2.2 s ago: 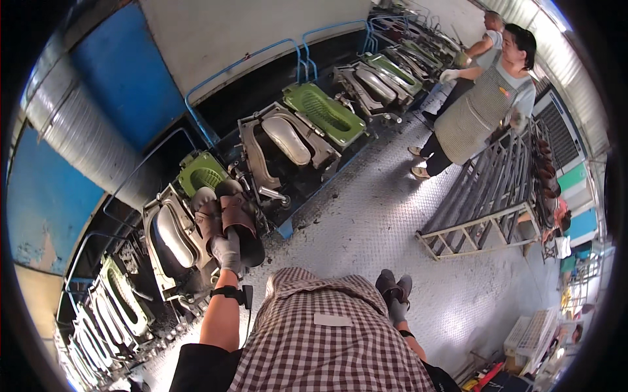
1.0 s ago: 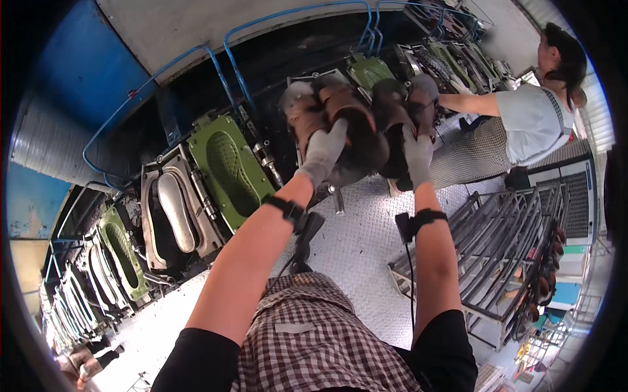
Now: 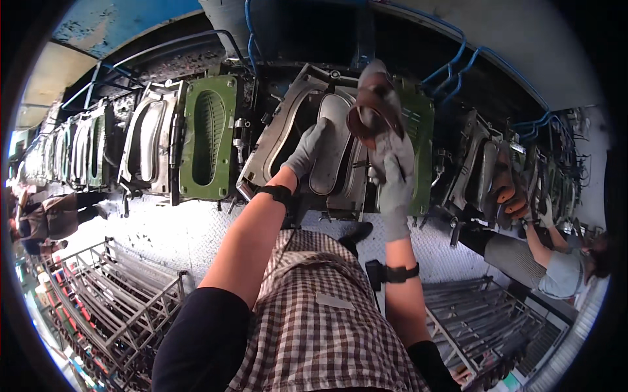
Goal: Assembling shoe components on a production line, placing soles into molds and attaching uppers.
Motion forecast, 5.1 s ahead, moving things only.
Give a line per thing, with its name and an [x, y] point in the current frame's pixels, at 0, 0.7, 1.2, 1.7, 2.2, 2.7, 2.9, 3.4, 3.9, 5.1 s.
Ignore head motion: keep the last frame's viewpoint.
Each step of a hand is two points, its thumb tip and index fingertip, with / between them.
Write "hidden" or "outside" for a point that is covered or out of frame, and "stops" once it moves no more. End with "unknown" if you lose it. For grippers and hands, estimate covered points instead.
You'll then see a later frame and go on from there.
brown sandal with blue underside: [378, 116] [321, 158] [330, 159] [320, 143] [345, 142] stops
brown sandal with blue underside: [502, 178] [502, 178] [502, 178] [502, 178] [499, 188] [517, 154] [487, 156] [477, 188] [481, 177] [487, 181]
brown sandal with blue underside: [514, 191] [514, 191] [514, 191] [514, 191] [514, 191] [514, 191] [514, 191] [514, 191] [514, 191] [545, 198]
left hand: [322, 121]/[327, 128] [311, 143]/[300, 134] [339, 133]/[328, 109] [318, 140]/[298, 125] [483, 189]/[477, 168] [482, 184]/[473, 176] [471, 189]/[463, 178] [479, 174]/[471, 174] [487, 161]/[473, 150] [532, 182]/[527, 180]
right hand: [386, 156]/[388, 146] [325, 186]/[335, 164] [337, 168]/[354, 153] [415, 169]/[427, 160] [488, 205]/[490, 203] [507, 180]/[510, 172] [489, 188]/[487, 183] [481, 197]/[484, 188] [489, 184]/[493, 177] [546, 214]/[545, 209]

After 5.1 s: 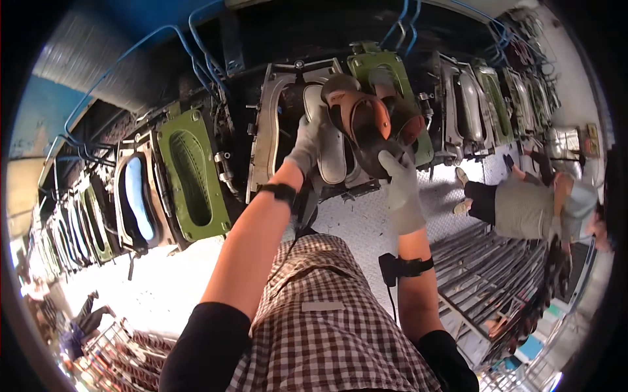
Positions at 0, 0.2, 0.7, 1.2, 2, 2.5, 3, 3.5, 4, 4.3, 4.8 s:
brown sandal with blue underside: [361, 122] [361, 89] [323, 77] [329, 151] [333, 126] [333, 133] [330, 124] stops
hinged metal mold frame: [273, 132] [273, 132] [273, 132] [273, 132] [273, 132] [273, 132] [306, 147] [305, 152] [299, 146] stops
left hand: [316, 111]/[315, 112] [318, 120]/[325, 125] [317, 154]/[327, 151] [323, 136]/[309, 132] [335, 118]/[305, 103] [285, 223]/[286, 201] [346, 215]/[347, 204] [356, 216]/[352, 219] [362, 221]/[356, 210] [341, 196]/[343, 197] [289, 190]/[279, 188]
right hand: [382, 154]/[383, 141] [381, 115]/[382, 101] [332, 123]/[323, 113] [341, 163]/[346, 146] [352, 132]/[343, 109] [307, 118]/[303, 116] [308, 101]/[302, 95] [317, 157]/[305, 136] [325, 172]/[311, 151] [316, 178]/[302, 156] [304, 90]/[301, 72]

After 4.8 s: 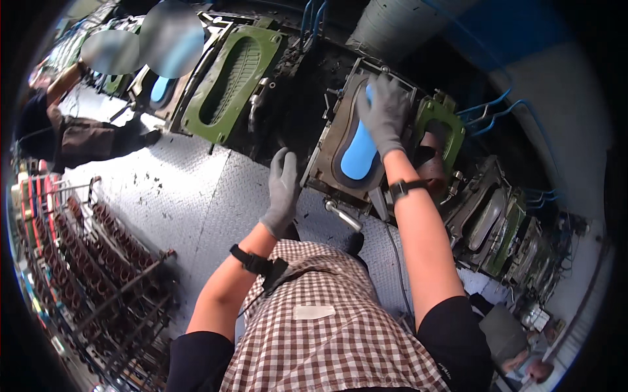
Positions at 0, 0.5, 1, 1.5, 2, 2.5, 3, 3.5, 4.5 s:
brown sandal with blue underside: [431, 162] [431, 162] [423, 147] [493, 219] [500, 189] [473, 216] [473, 213] [490, 203] [494, 230]
hinged metal mold frame: [463, 201] [463, 201] [463, 201] [463, 201] [463, 201] [463, 201] [463, 201] [463, 201] [468, 216]
left hand: [289, 156]/[283, 150] [303, 90]/[319, 103] [399, 175]/[407, 140] [480, 229]/[480, 201] [474, 211]/[471, 203] [475, 206]/[463, 200] [481, 201]/[472, 195] [475, 228]/[476, 207] [445, 274]/[443, 266]
right hand: [362, 87]/[371, 72] [350, 89]/[357, 78] [429, 149]/[441, 134] [491, 249]/[492, 246] [491, 210]/[493, 204] [472, 243]/[477, 233] [479, 218]/[487, 211] [475, 203]/[475, 199] [482, 195]/[486, 183]

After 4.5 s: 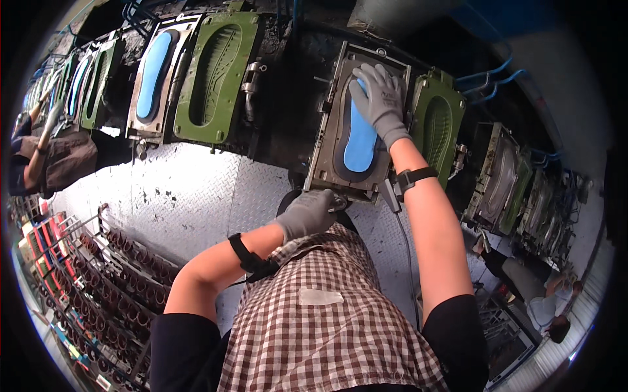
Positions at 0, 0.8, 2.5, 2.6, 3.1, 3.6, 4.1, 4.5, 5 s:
left hand: [333, 212]/[331, 200] [352, 215]/[350, 208] [273, 292]/[260, 280] [254, 350]/[248, 349] [364, 347]/[366, 343] [343, 360]/[341, 356] [308, 390]/[308, 387] outside/[300, 391] outside
right hand: [352, 86]/[357, 69] [333, 155]/[331, 128] [246, 159]/[237, 139] [206, 215]/[197, 202] [251, 361]/[250, 357] [239, 322]/[237, 319] [237, 376]/[238, 373] [234, 386]/[235, 383] [223, 376]/[222, 374]

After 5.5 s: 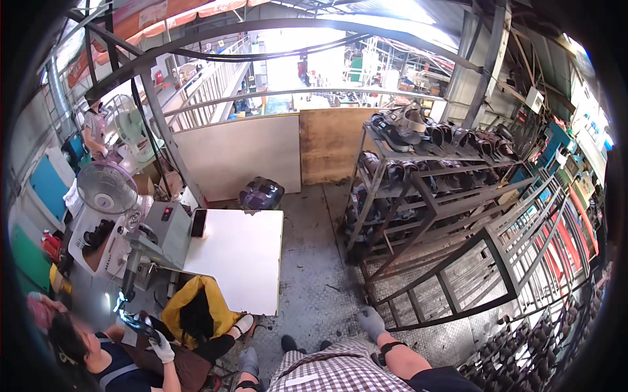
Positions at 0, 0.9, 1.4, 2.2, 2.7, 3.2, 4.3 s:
left hand: [250, 348]/[252, 352] [267, 315]/[260, 309] [261, 316]/[255, 311] [213, 355]/[223, 355] outside outside unknown
right hand: [361, 314]/[363, 313] [369, 322]/[367, 324] [364, 318]/[362, 318] [334, 330]/[335, 333] [325, 339]/[324, 336] outside outside

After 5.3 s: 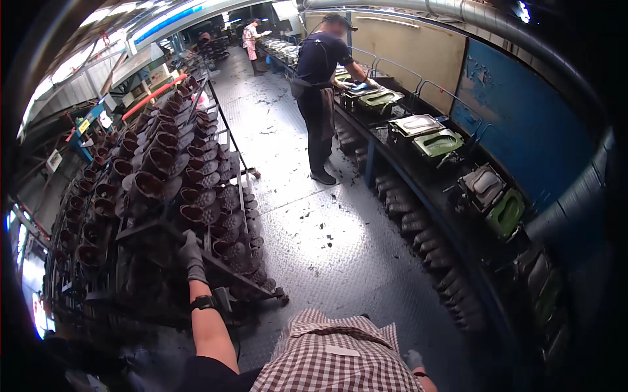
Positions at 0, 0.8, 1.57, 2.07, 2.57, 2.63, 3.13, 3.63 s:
wheeled metal rack of sandals: [186, 191] [174, 199] [179, 180] [222, 180] [233, 175] [236, 178] [236, 198] [236, 147]
left hand: [190, 231]/[191, 230] [198, 257]/[196, 255] [185, 257]/[183, 262] [274, 260]/[268, 269] [284, 358]/[271, 358] [273, 350]/[263, 357] [239, 345]/[230, 360] [308, 177]/[281, 182]
right hand: [407, 350]/[404, 351] [324, 189]/[321, 189] [212, 105]/[208, 114] [223, 101]/[215, 95] [229, 113]/[224, 109] [231, 111]/[228, 108] [232, 126]/[232, 120] [256, 94]/[248, 93]

